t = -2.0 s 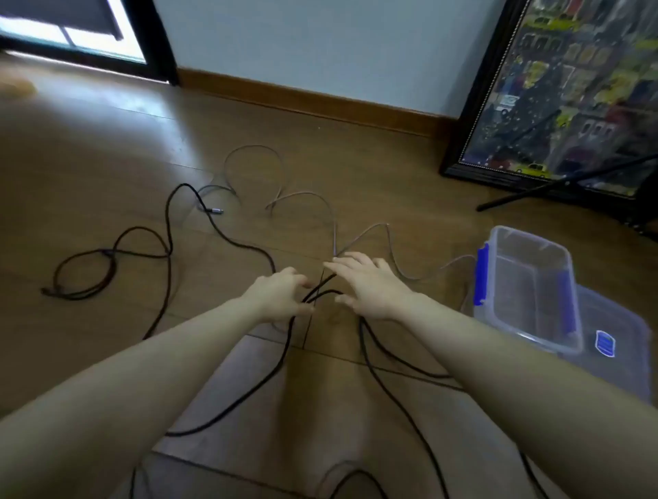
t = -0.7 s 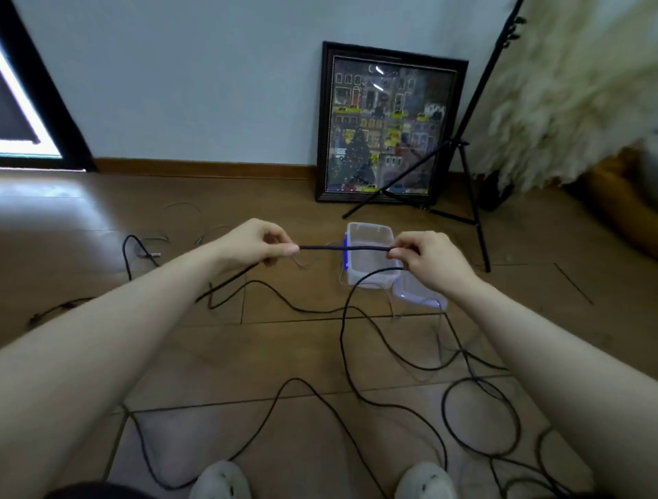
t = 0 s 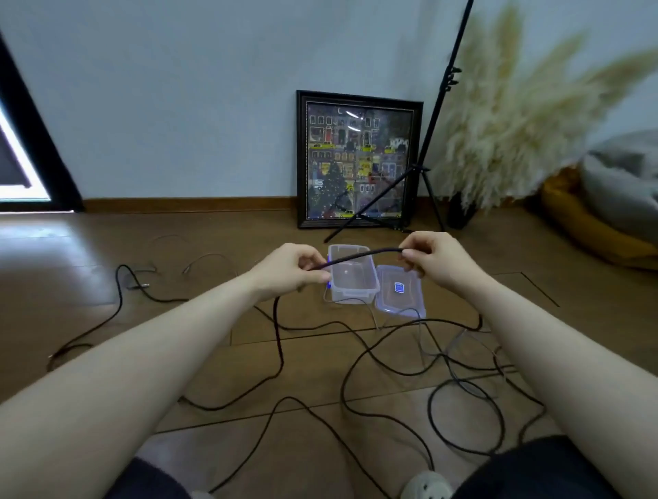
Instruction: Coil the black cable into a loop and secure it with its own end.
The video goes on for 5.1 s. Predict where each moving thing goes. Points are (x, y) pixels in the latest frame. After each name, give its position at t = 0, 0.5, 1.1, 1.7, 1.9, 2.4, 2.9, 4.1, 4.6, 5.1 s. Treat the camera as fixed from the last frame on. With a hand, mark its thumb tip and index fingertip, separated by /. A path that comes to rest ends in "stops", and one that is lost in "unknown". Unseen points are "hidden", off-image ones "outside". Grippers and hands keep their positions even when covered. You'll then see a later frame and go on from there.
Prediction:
thick black cable: (364, 254) (381, 280) (394, 241) (380, 253) (391, 243) (397, 294) (384, 238) (369, 299) (366, 300) (378, 273)
left hand: (332, 277)/(327, 275) (332, 261)/(331, 258) (352, 254)/(340, 254) (370, 272)/(363, 267) (339, 263)/(330, 266) (376, 277)/(371, 278) (343, 278)/(337, 285) (334, 244)/(318, 261) (365, 246)/(354, 263) (352, 258)/(349, 277)
right hand: (405, 251)/(399, 257) (420, 287)/(404, 274) (444, 249)/(432, 253) (403, 251)/(397, 261) (457, 243)/(445, 252) (381, 263)/(375, 276) (436, 234)/(426, 248) (421, 298)/(414, 296) (388, 288)/(388, 259) (389, 288)/(410, 293)

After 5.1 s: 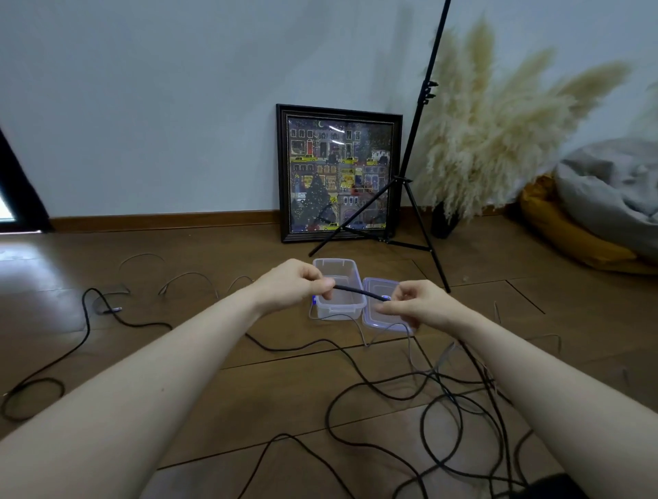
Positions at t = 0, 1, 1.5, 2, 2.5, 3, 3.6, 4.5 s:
thick black cable: (362, 292) (362, 342) (362, 323) (348, 337) (348, 304) (360, 297) (375, 329) (369, 295)
left hand: (333, 278)/(331, 298) (317, 270)/(322, 291) (317, 262)/(303, 274) (305, 247)/(322, 254) (332, 301)/(341, 316) (349, 301)/(358, 322) (384, 301)/(387, 318) (368, 303)/(367, 311)
right hand: (374, 309)/(396, 313) (419, 319)/(413, 316) (419, 304)/(418, 306) (380, 335)/(375, 334) (361, 301)/(362, 320) (379, 298)/(388, 322) (378, 298)/(392, 321) (384, 287)/(392, 290)

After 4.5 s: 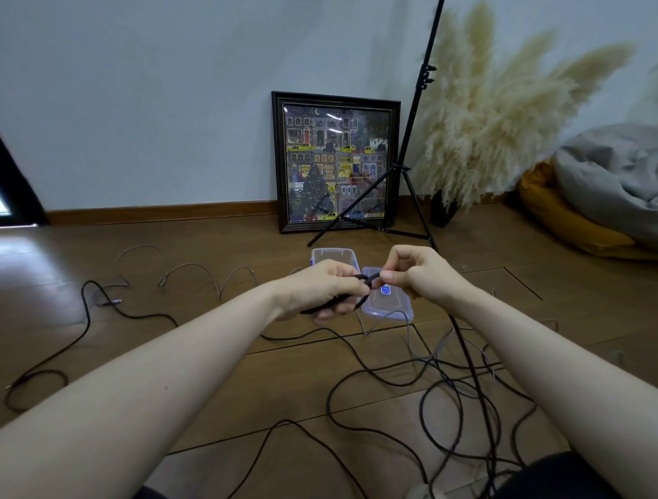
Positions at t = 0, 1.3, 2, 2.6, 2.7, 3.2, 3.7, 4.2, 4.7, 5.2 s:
thick black cable: (368, 282) (370, 258) (379, 257) (375, 262) (373, 254) (359, 252) (374, 261) (373, 265) (379, 238) (369, 252)
left hand: (367, 289)/(366, 297) (334, 242)/(334, 261) (350, 239)/(360, 260) (352, 247)/(360, 270) (348, 243)/(354, 262) (319, 232)/(335, 251) (348, 239)/(357, 263) (351, 244)/(357, 269) (360, 236)/(372, 240) (335, 231)/(348, 248)
right hand: (382, 274)/(391, 276) (376, 252)/(366, 274) (386, 252)/(383, 273) (382, 260)/(369, 272) (381, 253)/(372, 271) (368, 261)/(356, 273) (375, 264)/(360, 266) (378, 267)/(358, 268) (383, 243)/(373, 254) (373, 254)/(359, 264)

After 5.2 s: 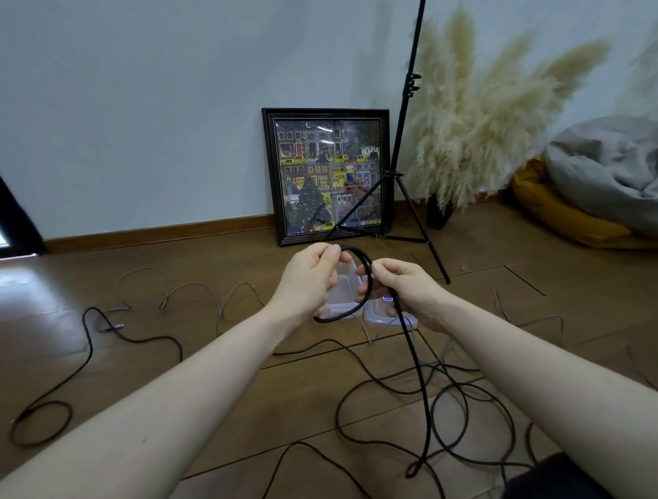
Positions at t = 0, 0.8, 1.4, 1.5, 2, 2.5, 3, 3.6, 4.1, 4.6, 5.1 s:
thick black cable: (366, 263) (338, 249) (338, 337) (331, 344) (345, 277) (358, 275) (366, 279) (363, 264) (362, 253) (357, 262) (364, 268)
left hand: (332, 245)/(345, 261) (267, 252)/(284, 265) (297, 255)/(311, 273) (306, 254)/(320, 273) (332, 258)/(338, 281) (341, 271)/(356, 292) (351, 261)/(353, 286) (339, 261)/(348, 274) (333, 239)/(352, 264) (336, 246)/(345, 267) (338, 252)/(351, 275)
right hand: (371, 265)/(358, 275) (431, 281)/(435, 283) (374, 324)/(379, 325) (358, 324)/(362, 325) (351, 289)/(350, 277) (376, 276)/(381, 294) (367, 280)/(350, 295) (374, 271)/(380, 287) (375, 262)/(370, 276) (372, 265)/(365, 281) (374, 277)/(380, 291)

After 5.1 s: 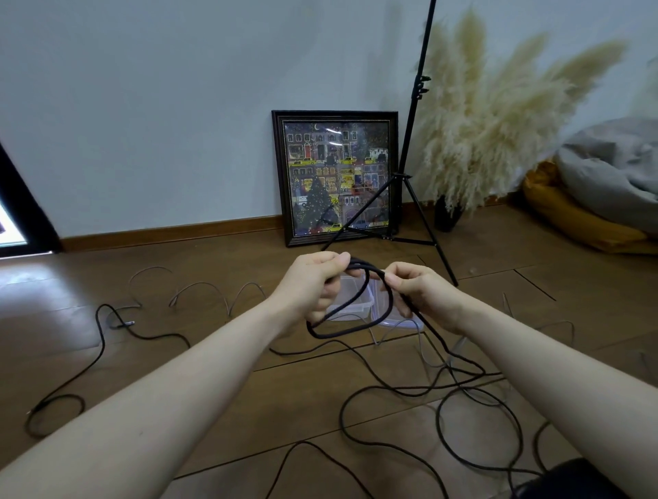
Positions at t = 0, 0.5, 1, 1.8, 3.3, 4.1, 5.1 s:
thick black cable: (370, 269) (372, 266) (372, 272) (306, 270) (329, 310) (345, 309) (361, 322)
left hand: (345, 253)/(357, 275) (351, 264)/(363, 259) (355, 267)/(364, 264) (273, 245)/(279, 242) (323, 251)/(332, 251) (336, 259)/(343, 260) (349, 270)/(344, 256)
right hand: (380, 278)/(385, 292) (384, 277)/(389, 278) (378, 277)/(384, 277) (415, 296)/(428, 309) (330, 303)/(329, 302) (343, 278)/(353, 284) (366, 259)/(367, 285)

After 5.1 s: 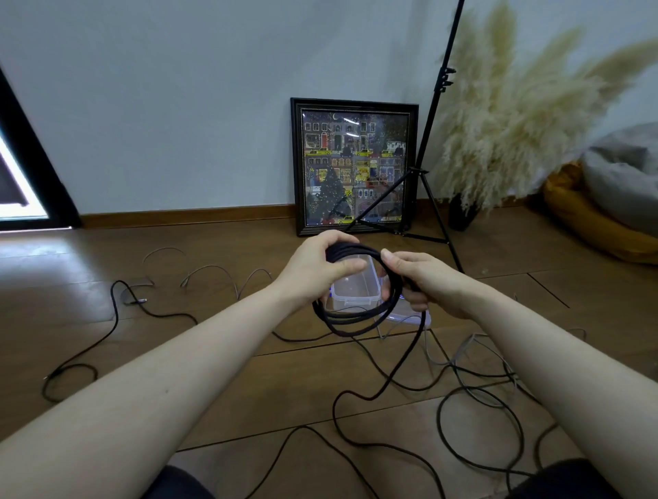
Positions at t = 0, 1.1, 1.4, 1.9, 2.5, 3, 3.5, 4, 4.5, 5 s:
thick black cable: (370, 312) (372, 302) (371, 304) (352, 274) (301, 259) (304, 273) (358, 300) (360, 322) (366, 318) (371, 318)
left hand: (361, 260)/(357, 246) (349, 232)/(356, 235) (349, 232)/(359, 238) (311, 219)/(322, 220) (259, 224)/(267, 226) (288, 231)/(293, 231) (342, 242)/(348, 242) (353, 248)/(360, 257) (360, 262)/(371, 275) (352, 247)/(355, 246)
right hand: (380, 250)/(379, 275) (390, 251)/(377, 269) (388, 256)/(375, 272) (404, 314)/(408, 327) (460, 273)/(461, 275) (432, 284)/(434, 290) (370, 275)/(378, 293) (351, 264)/(361, 271) (388, 265)/(399, 277) (385, 290)/(371, 284)

